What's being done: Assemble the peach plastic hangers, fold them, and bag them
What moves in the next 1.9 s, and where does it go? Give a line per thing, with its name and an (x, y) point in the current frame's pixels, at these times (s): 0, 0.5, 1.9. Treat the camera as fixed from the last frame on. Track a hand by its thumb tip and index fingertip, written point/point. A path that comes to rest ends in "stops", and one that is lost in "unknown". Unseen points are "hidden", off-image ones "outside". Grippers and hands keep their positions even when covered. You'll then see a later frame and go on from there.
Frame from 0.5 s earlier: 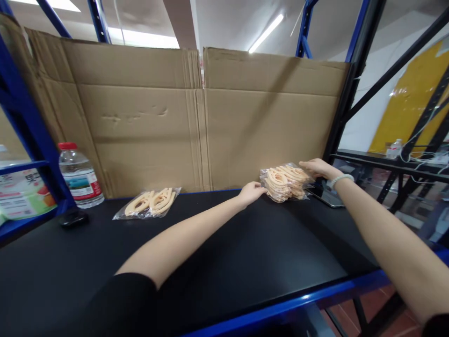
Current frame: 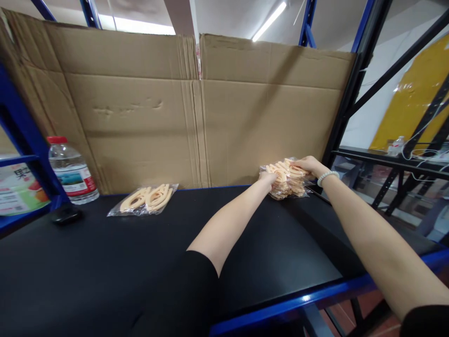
clear bag of peach folded hangers: (284, 170) (265, 171) (221, 231)
left hand: (276, 170)/(275, 172) (261, 175)/(260, 174) (202, 233)/(213, 213)

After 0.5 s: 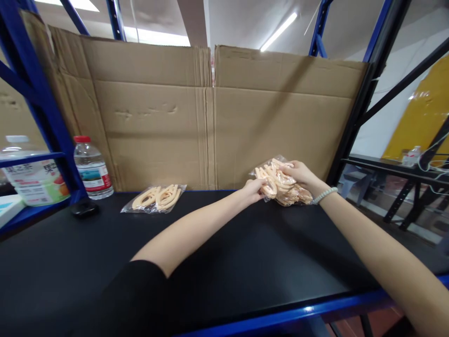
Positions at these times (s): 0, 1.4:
clear bag of peach folded hangers: (272, 175) (228, 232)
left hand: (269, 178)/(268, 178) (210, 232)/(220, 214)

